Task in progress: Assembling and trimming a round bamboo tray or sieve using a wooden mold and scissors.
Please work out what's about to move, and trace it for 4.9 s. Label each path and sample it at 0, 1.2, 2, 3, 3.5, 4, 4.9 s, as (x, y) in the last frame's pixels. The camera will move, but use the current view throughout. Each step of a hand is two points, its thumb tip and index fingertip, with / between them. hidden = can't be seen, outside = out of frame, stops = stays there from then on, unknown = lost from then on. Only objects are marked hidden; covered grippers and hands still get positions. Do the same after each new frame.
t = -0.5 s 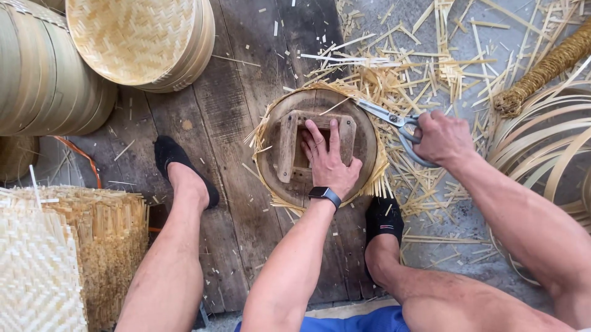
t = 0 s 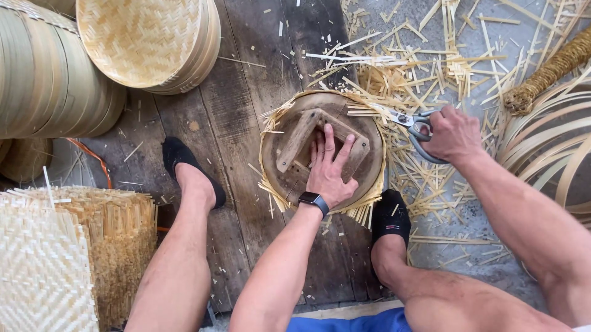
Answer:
large metal scissors: (408, 124) (380, 109) (399, 116) (389, 118) (393, 117) (395, 119) (389, 117)
left hand: (352, 180)/(353, 134) (366, 172)/(333, 135) (335, 203)/(341, 155) (350, 163)/(301, 128) (346, 178)/(331, 128) (334, 188)/(344, 145) (350, 177)/(318, 135)
right hand: (425, 129)/(436, 124) (387, 123)/(411, 103) (408, 124)/(423, 114) (404, 129)/(417, 120) (407, 126)/(417, 122) (408, 124)/(419, 119) (404, 126)/(417, 123)

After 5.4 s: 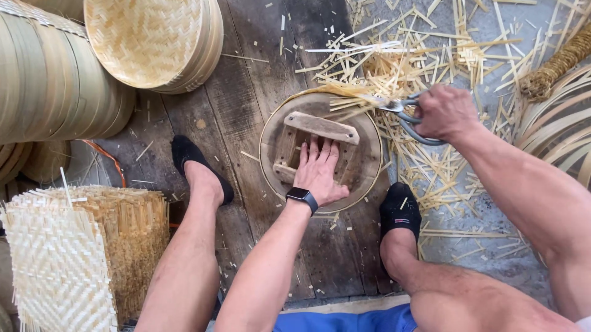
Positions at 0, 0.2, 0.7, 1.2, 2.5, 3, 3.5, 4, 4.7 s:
large metal scissors: (402, 111) (392, 110) (396, 122) (389, 113) (455, 163) (447, 84) (453, 95) stops
left hand: (344, 190)/(333, 139) (345, 192)/(336, 141) (336, 199)/(340, 149) (337, 202)/(340, 149) (313, 198)/(340, 162) (316, 142)/(318, 137) (346, 77)/(337, 88) (360, 96)/(348, 94) (274, 126)/(272, 127)
right hand: (415, 114)/(426, 113) (390, 116)/(415, 98) (395, 130)/(421, 110) (392, 123)/(414, 98) (463, 181)/(477, 172) (436, 106)/(466, 109) (402, 76)/(402, 70) (375, 136)/(377, 137) (381, 156)/(386, 144)

